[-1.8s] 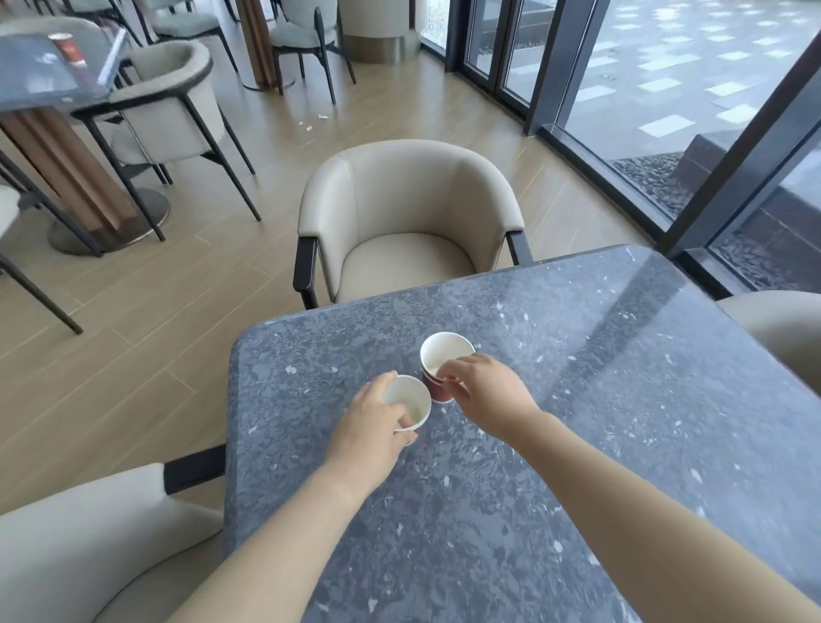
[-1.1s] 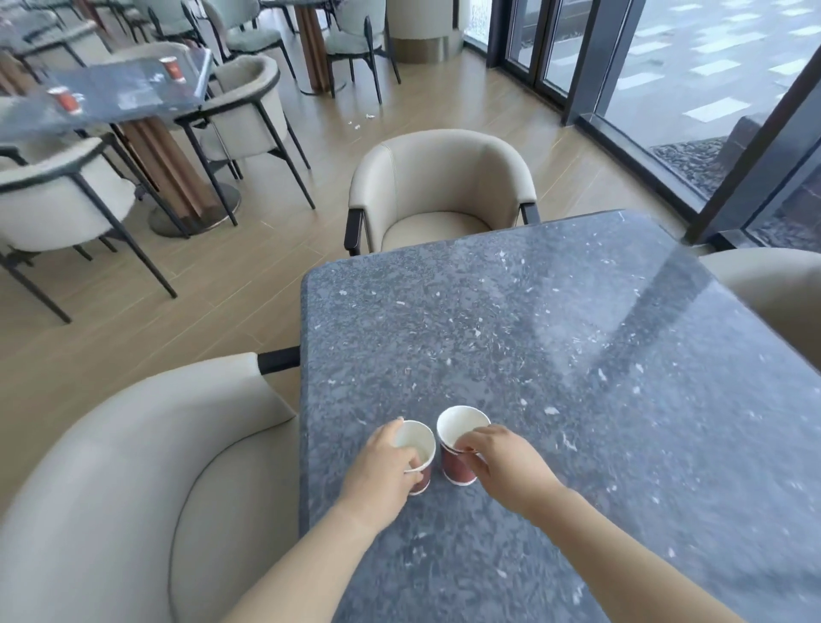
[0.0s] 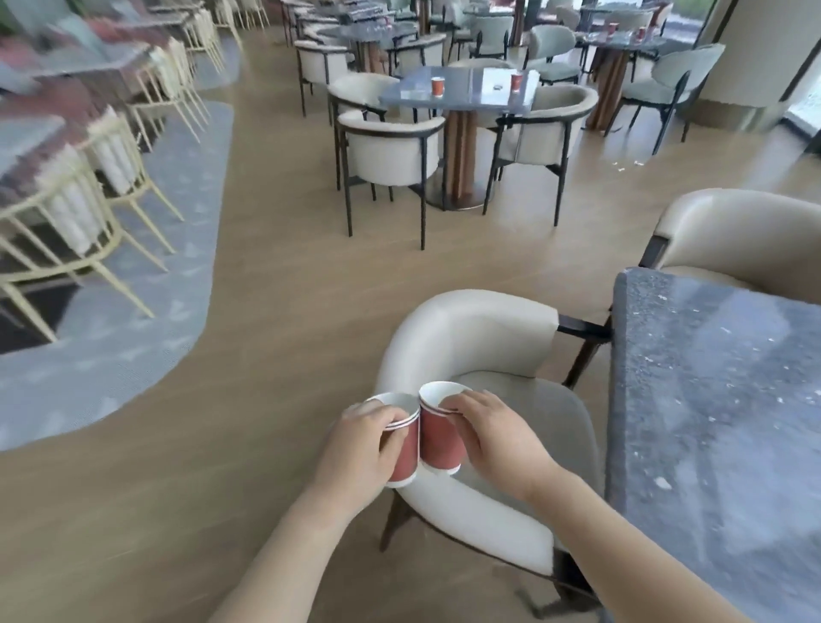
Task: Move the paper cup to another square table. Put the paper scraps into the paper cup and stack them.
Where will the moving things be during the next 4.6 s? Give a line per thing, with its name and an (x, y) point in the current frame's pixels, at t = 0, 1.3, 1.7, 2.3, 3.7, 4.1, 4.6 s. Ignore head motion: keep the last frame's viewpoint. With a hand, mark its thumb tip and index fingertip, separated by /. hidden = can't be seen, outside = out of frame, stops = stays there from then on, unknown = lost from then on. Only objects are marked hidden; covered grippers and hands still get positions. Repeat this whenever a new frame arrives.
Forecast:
stack of red paper cups: (400, 437) (239, 284) (288, 231) (343, 159) (448, 80) (460, 77) (459, 68)
stack of red paper cups: (443, 425) (253, 251) (298, 204) (353, 140) (459, 70) (472, 64) (474, 60)
left hand: (402, 427)/(411, 424) (239, 252)/(243, 249) (288, 204)/(292, 203) (343, 135)/(352, 134) (445, 70)/(455, 66) (458, 67)/(466, 65) (460, 60)/(464, 56)
right hand: (454, 407)/(435, 397) (258, 253)/(250, 253) (301, 206)/(298, 207) (357, 143)/(354, 141) (461, 70)/(459, 71) (473, 63)/(471, 64) (476, 60)/(474, 61)

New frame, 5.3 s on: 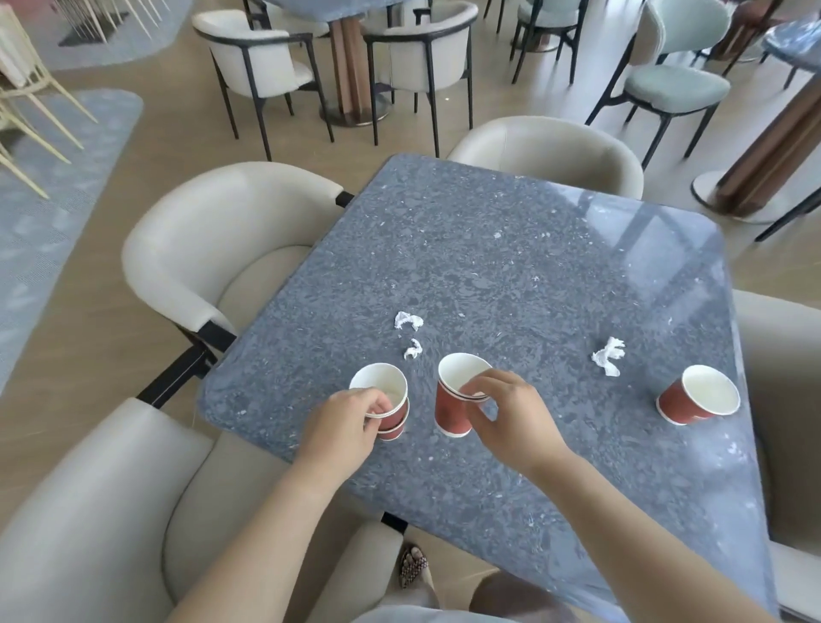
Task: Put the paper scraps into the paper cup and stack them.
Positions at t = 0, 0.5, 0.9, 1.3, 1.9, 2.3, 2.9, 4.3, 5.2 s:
stack of red paper cups: (381, 392) (471, 390) (503, 378) (490, 362) (485, 360) (485, 360) (485, 360) (551, 360) (552, 337)
stack of red paper cups: (460, 392) (522, 386) (558, 381) (539, 373) (530, 365) (529, 355) (534, 357) (592, 388) (587, 409)
red paper cup: (390, 423) (472, 415) (501, 403) hidden hidden hidden hidden hidden hidden
crumpled white paper scrap: (408, 320) (408, 320) (408, 320) (408, 320) (408, 320) (408, 320) (454, 324) hidden hidden
left hand: (373, 419)/(390, 411) (465, 410)/(476, 408) (502, 395)/(511, 395) (499, 380)/(503, 372) (425, 348)/(427, 336) (423, 340)/(431, 330) (454, 324)/(463, 318) (572, 375)/(569, 328) (567, 346)/(570, 307)
right hand: (472, 399)/(462, 394) (530, 395)/(525, 395) (562, 389)/(565, 389) (548, 381)/(545, 376) (532, 369)/(529, 364) (525, 359)/(523, 356) (539, 362)/(535, 358) (621, 397)/(608, 389) (604, 362)/(598, 340)

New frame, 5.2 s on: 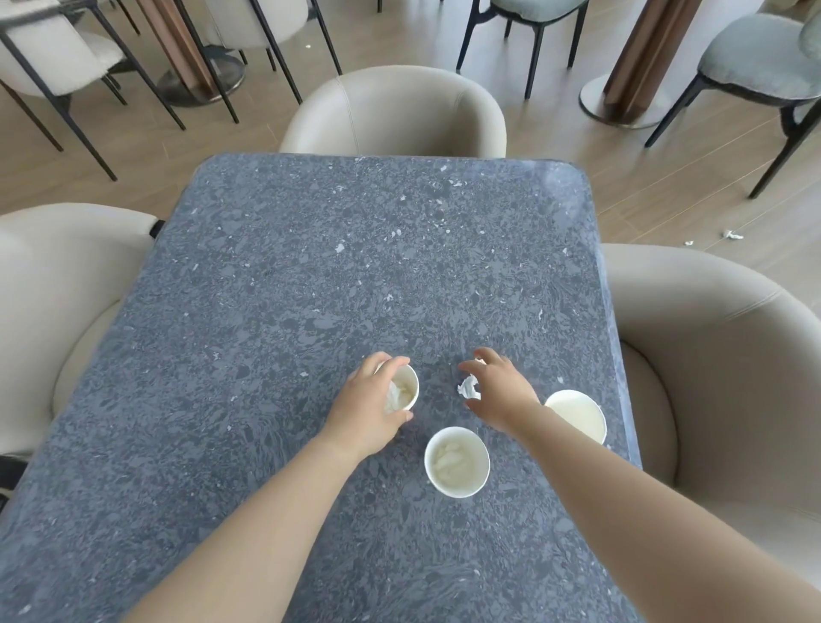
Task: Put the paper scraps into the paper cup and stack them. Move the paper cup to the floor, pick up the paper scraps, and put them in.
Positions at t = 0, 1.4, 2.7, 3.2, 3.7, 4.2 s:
stack of red paper cups: (400, 388) (377, 433) (456, 456) outside outside outside
stack of red paper cups: (457, 462) (453, 447) (549, 434) (689, 621) outside outside
red paper cup: hidden hidden (468, 512) outside outside outside
red paper cup: (576, 417) (576, 417) (535, 468) outside outside outside
left hand: (410, 407)/(407, 354) (383, 469)/(387, 459) (454, 489)/(464, 470) outside outside outside
right hand: (467, 399)/(460, 369) (467, 488)/(447, 474) (576, 491)/(557, 467) outside outside outside

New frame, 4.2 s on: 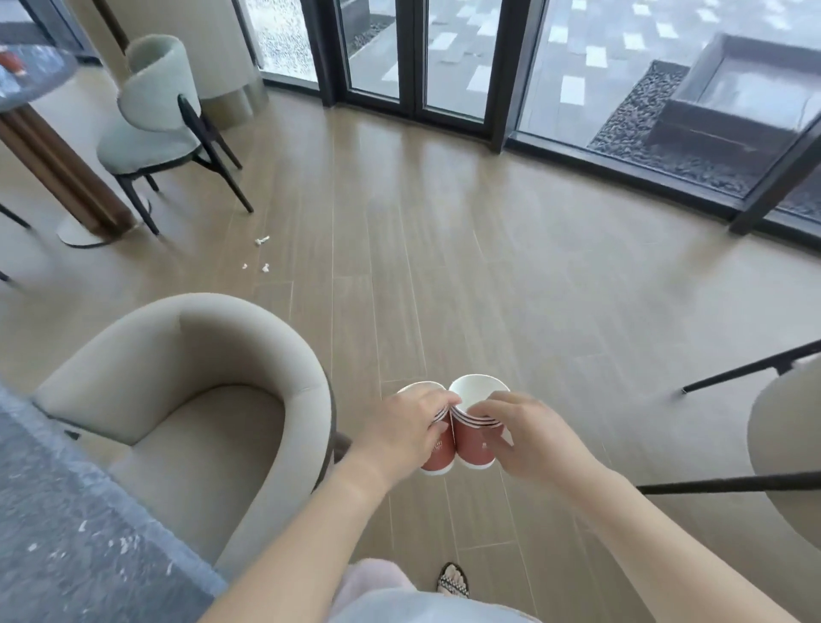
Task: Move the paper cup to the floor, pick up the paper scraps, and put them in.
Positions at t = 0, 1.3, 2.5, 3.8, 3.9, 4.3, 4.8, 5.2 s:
stack of red paper cups: (431, 414) (281, 153) (144, 90) (212, 238) (214, 248) (221, 262) stops
stack of red paper cups: (478, 407) (297, 134) (155, 76) (220, 226) (222, 236) (220, 251) stops
red paper cup: (437, 448) (289, 161) (152, 95) (221, 240) (225, 249) (225, 263) stops
red paper cup: (476, 442) (302, 147) (162, 84) (226, 232) (228, 242) (228, 257) stops
left hand: (445, 415)/(464, 392) (285, 145)/(290, 143) (148, 83)/(151, 84) (216, 234)/(217, 235) (219, 244)/(220, 245) (217, 258)/(217, 258) stops
right hand: (488, 429)/(465, 416) (308, 140)/(298, 138) (165, 77)/(160, 78) (229, 223)/(224, 226) (232, 234)/(227, 235) (254, 255)/(245, 255) (262, 265)/(256, 267) (260, 262)/(259, 266)

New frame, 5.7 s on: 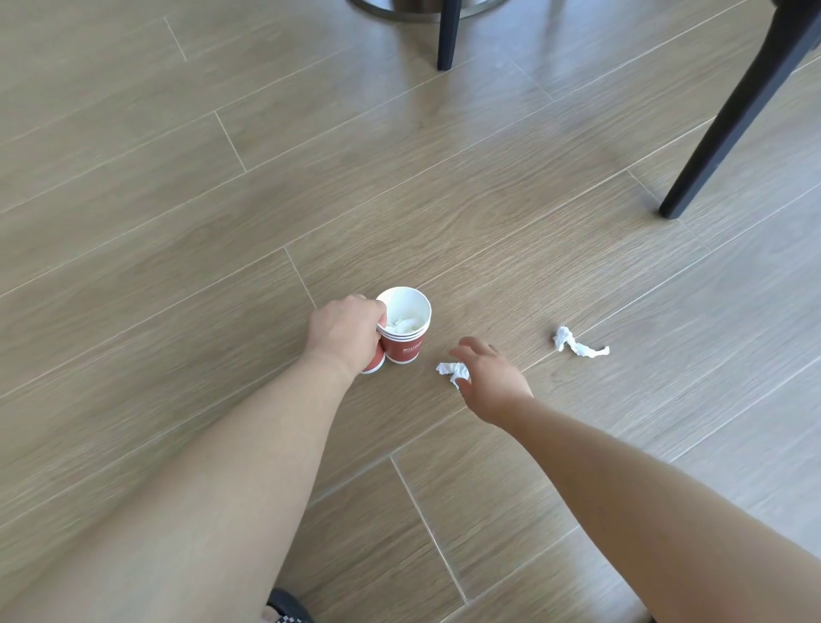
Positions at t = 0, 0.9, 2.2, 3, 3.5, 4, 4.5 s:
stack of red paper cups: (367, 348) (398, 340) (428, 311) (412, 312) (413, 312) (416, 316) (418, 332)
stack of red paper cups: (403, 317) (433, 305) (490, 324) (471, 321) stops
red paper cup: (373, 361) (402, 353) hidden hidden hidden hidden hidden
red paper cup: (403, 348) (430, 337) hidden hidden hidden hidden hidden
crumpled white paper scrap: (459, 374) (466, 270) hidden hidden hidden hidden hidden
long twisted paper scrap: (579, 344) hidden (555, 341) (526, 338) (486, 274) hidden hidden
left hand: (370, 321)/(382, 314) (399, 313)/(412, 302) (448, 330)/(460, 318) (432, 346)/(446, 317) (422, 343)/(447, 312) (411, 337)/(424, 310) (408, 357)/(420, 350)
right hand: (462, 375)/(447, 348) (460, 271)/(454, 255) (559, 375)/(552, 343) (541, 382)/(515, 342) (490, 305)/(488, 277) (467, 346)/(458, 335) (485, 345)/(464, 339)

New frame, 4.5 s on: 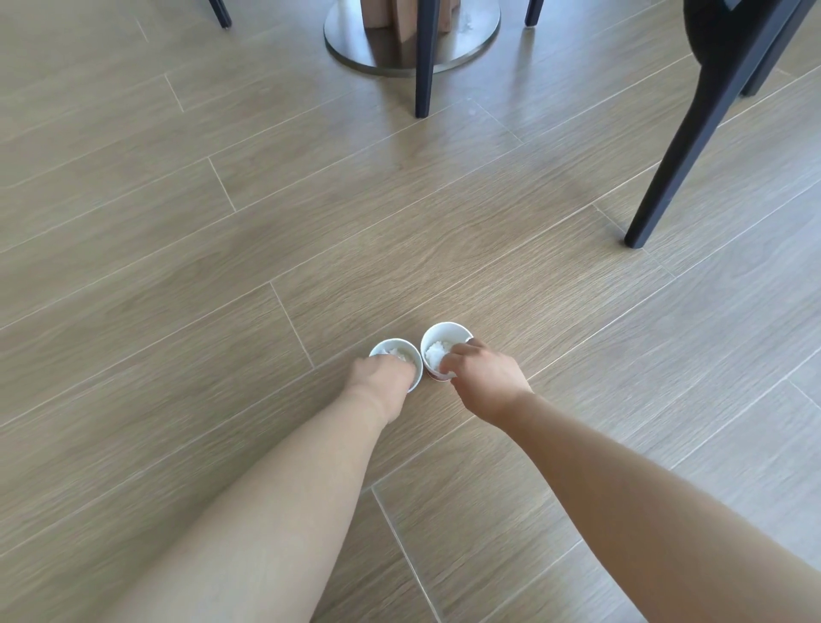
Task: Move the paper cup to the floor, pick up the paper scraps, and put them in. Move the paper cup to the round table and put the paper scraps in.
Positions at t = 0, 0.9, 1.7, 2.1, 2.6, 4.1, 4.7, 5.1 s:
stack of red paper cups: (396, 361) (360, 179) hidden hidden hidden outside outside outside
stack of red paper cups: (446, 349) (497, 188) hidden hidden hidden outside outside outside
red paper cup: hidden (378, 246) hidden hidden hidden outside outside outside
red paper cup: hidden (474, 234) hidden hidden hidden outside outside hidden
left hand: (386, 386)/(399, 378) (334, 192)/(366, 163) unknown
right hand: (461, 372)/(441, 366) (519, 212)/(480, 175) unknown

